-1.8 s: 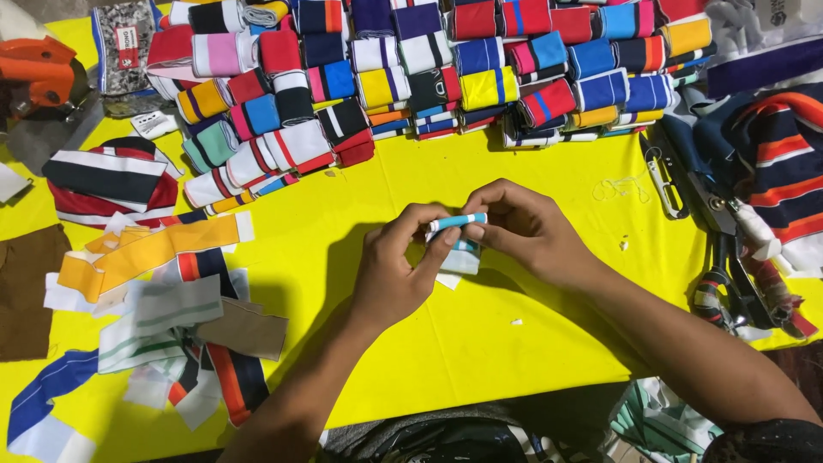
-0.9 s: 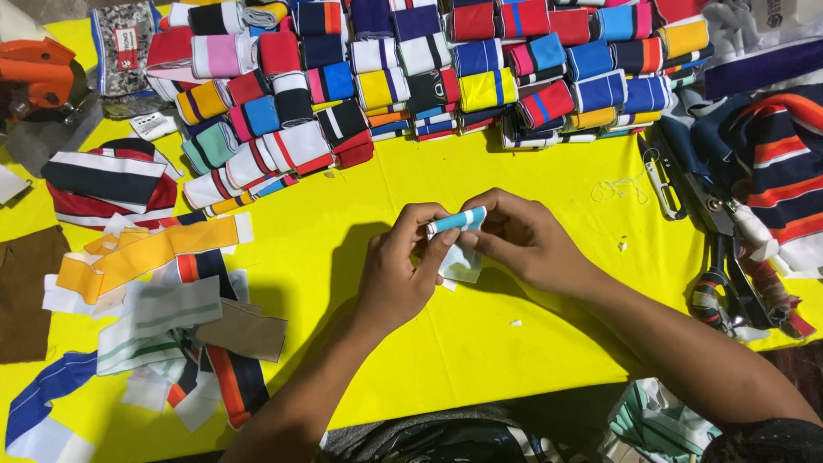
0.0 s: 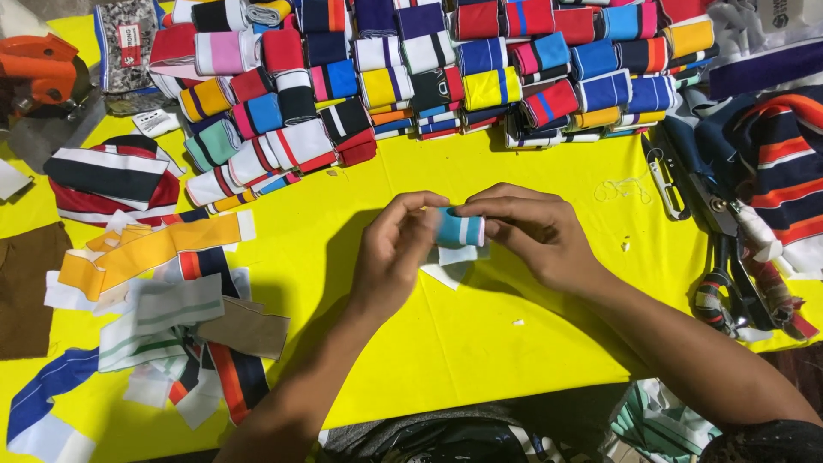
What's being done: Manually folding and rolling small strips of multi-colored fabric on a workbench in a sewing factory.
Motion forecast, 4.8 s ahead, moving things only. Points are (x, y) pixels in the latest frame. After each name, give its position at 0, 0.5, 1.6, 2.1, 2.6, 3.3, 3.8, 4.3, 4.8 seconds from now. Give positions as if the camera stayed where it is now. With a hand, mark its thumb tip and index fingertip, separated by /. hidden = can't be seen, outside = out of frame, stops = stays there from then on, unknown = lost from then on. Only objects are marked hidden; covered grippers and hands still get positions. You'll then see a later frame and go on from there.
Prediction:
left hand: (430, 221)/(442, 205) (454, 228)/(452, 212) (423, 224)/(444, 216) (449, 235)/(439, 199) (449, 231)/(451, 220) (447, 230)/(446, 220) (447, 234)/(453, 224) (453, 239)/(455, 219) (448, 241)/(450, 217)

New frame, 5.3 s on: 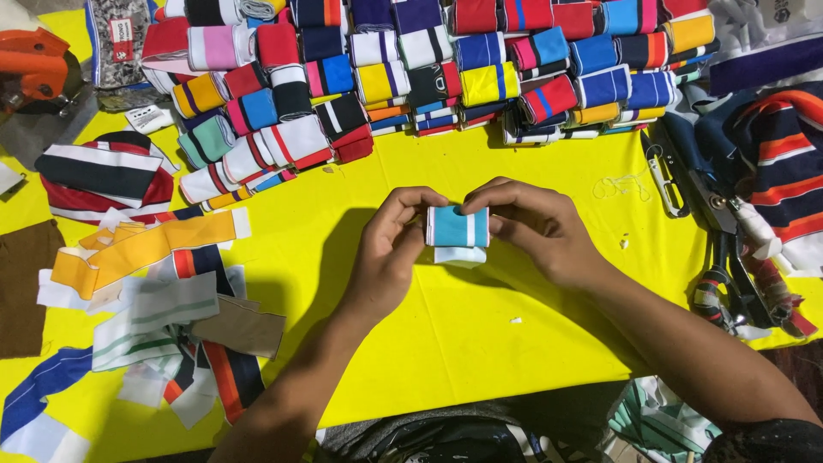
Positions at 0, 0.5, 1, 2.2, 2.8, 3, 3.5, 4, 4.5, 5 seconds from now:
teal and white striped fabric strip: (458, 229) (455, 222) (453, 221) (461, 206) (459, 221) (452, 210) (458, 222) (459, 221) (460, 216) (466, 225)
left hand: (428, 225)/(439, 204) (446, 224)/(446, 211) (446, 223)/(447, 220) (449, 226)/(449, 211) (449, 227)/(449, 212) (446, 225)/(437, 211) (452, 235)/(454, 223) (457, 234)/(455, 222) (460, 231)/(453, 221) (438, 219)/(449, 204)
right hand: (490, 221)/(467, 207) (471, 227)/(455, 205) (472, 231)/(458, 222) (479, 218)/(467, 200) (500, 222)/(470, 200) (473, 224)/(459, 196) (473, 229)/(462, 216) (468, 234)/(459, 219) (474, 227)/(460, 206) (483, 221)/(464, 207)

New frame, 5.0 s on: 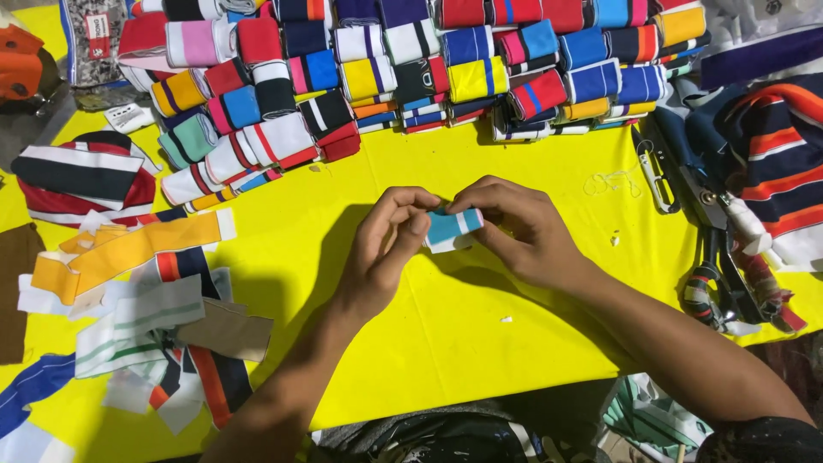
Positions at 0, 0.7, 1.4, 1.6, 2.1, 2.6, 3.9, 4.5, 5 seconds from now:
teal and white striped fabric strip: (453, 226) (444, 217) (431, 211) (440, 193) (467, 132) (466, 134) (459, 135) (470, 137) (470, 137)
left hand: (424, 221)/(435, 205) (433, 223)/(437, 208) (420, 212)/(421, 200) (420, 213)/(411, 187) (429, 221)/(428, 202) (431, 223)/(433, 211) (432, 224)/(437, 215) (385, 261)/(380, 244) (203, 287)/(171, 260)
right hand: (471, 222)/(450, 207) (462, 223)/(451, 202) (457, 215)/(447, 207) (459, 202)/(455, 189) (478, 158)/(473, 134) (472, 157)/(475, 138) (461, 179)/(453, 139) (449, 213)/(433, 170) (429, 251)/(422, 215)

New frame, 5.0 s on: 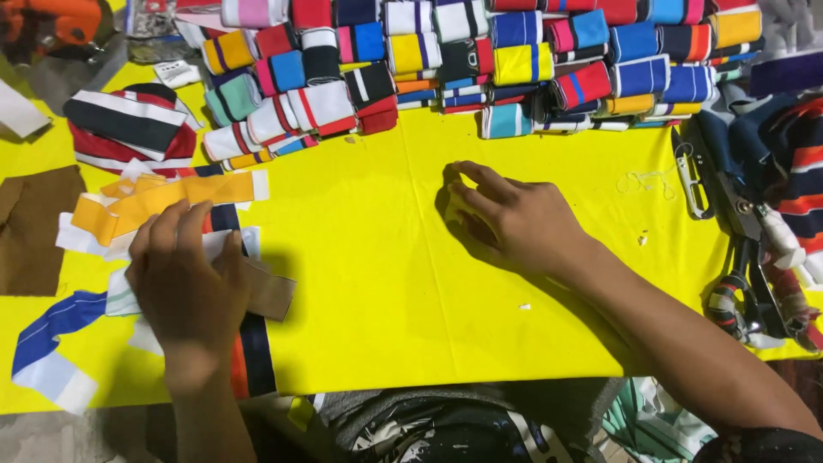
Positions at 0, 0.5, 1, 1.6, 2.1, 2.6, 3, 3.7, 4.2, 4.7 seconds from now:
long yellow-orange fabric strip with white ends: (174, 197) (245, 186) (450, 210) (502, 187) (482, 198) (480, 202) (482, 200) (481, 188) (482, 193) (485, 200)
left hand: (231, 238)/(204, 208) (226, 185)/(219, 188) (427, 223)/(448, 207) (496, 174)/(505, 196) (464, 188)/(482, 176) (474, 194)/(479, 172) (473, 186)/(479, 180) (472, 187)/(475, 175) (467, 189)/(476, 175) (461, 193)/(476, 187)
right hand: (453, 227)/(450, 191) (455, 222)/(454, 195) (487, 193)/(470, 169) (510, 186)/(506, 145) (500, 191)/(496, 185) (492, 182)/(487, 177) (491, 190)/(486, 177) (493, 189)/(486, 180) (502, 184)/(493, 172) (509, 186)/(490, 177)

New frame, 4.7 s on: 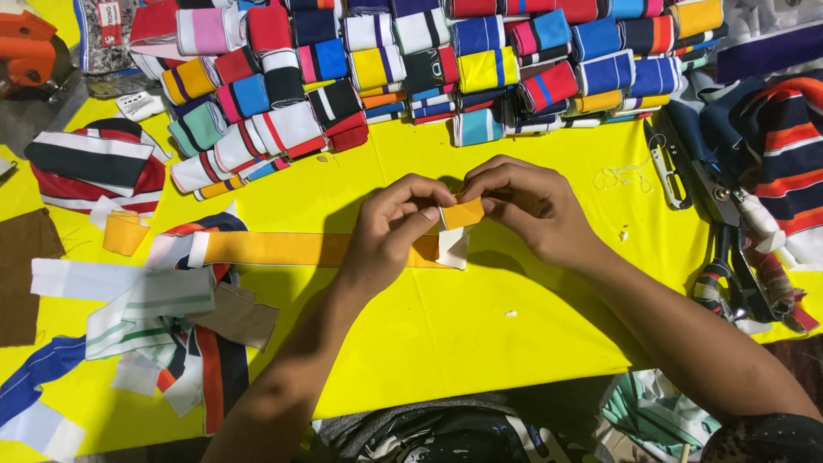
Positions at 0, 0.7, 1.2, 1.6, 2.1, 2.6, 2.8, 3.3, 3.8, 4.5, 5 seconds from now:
long yellow-orange fabric strip with white ends: (459, 217) (458, 206) (459, 201) (458, 199) (456, 199) (463, 214) (468, 216) (461, 201) (452, 194) (460, 199) (461, 195)
left hand: (435, 212)/(450, 203) (447, 205)/(452, 198) (452, 208)/(452, 201) (446, 204)/(448, 199) (441, 201)/(447, 193) (432, 206)/(450, 198) (453, 213)/(454, 204) (462, 218)/(459, 196) (449, 203)/(449, 191) (452, 212)/(449, 200) (450, 212)/(438, 185)
right hand: (483, 200)/(463, 193) (462, 214)/(448, 193) (473, 200)/(463, 186) (469, 204)/(458, 187) (473, 203)/(462, 187) (488, 198)/(464, 189) (490, 200)/(464, 192) (473, 204)/(470, 190) (469, 209)/(459, 193) stops

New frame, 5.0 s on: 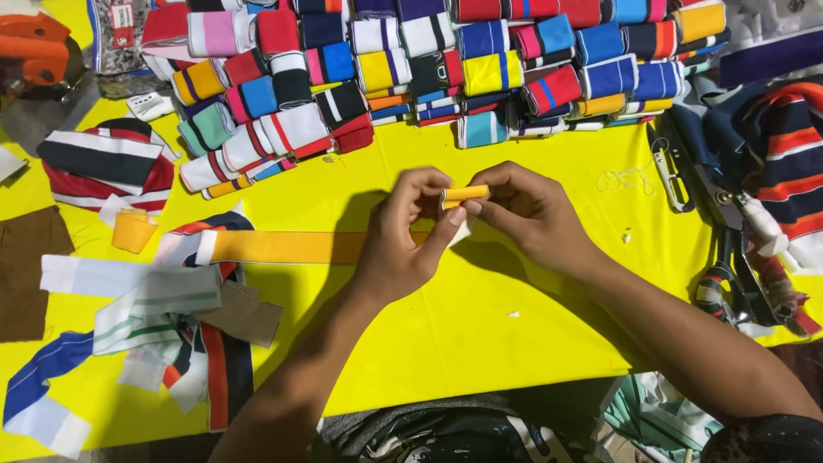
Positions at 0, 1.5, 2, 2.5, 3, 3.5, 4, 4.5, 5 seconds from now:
long yellow-orange fabric strip with white ends: (463, 197) (450, 193) (446, 194) (511, 162) (533, 199) (475, 198) (460, 212) (464, 213) (459, 207)
left hand: (451, 213)/(440, 186) (442, 198)/(445, 187) (442, 199)/(451, 189) (455, 210)/(458, 210) (486, 283)/(510, 257) (462, 222)/(454, 177) (449, 212)/(453, 195) (455, 217)/(452, 198) (451, 207)/(452, 198)
right hand: (471, 211)/(461, 192) (477, 200)/(455, 179) (470, 207)/(457, 192) (570, 141)/(570, 126) (591, 126)/(591, 112) (493, 193)/(493, 178) (482, 204)/(474, 192) (492, 205)/(473, 182) (473, 212)/(462, 197)

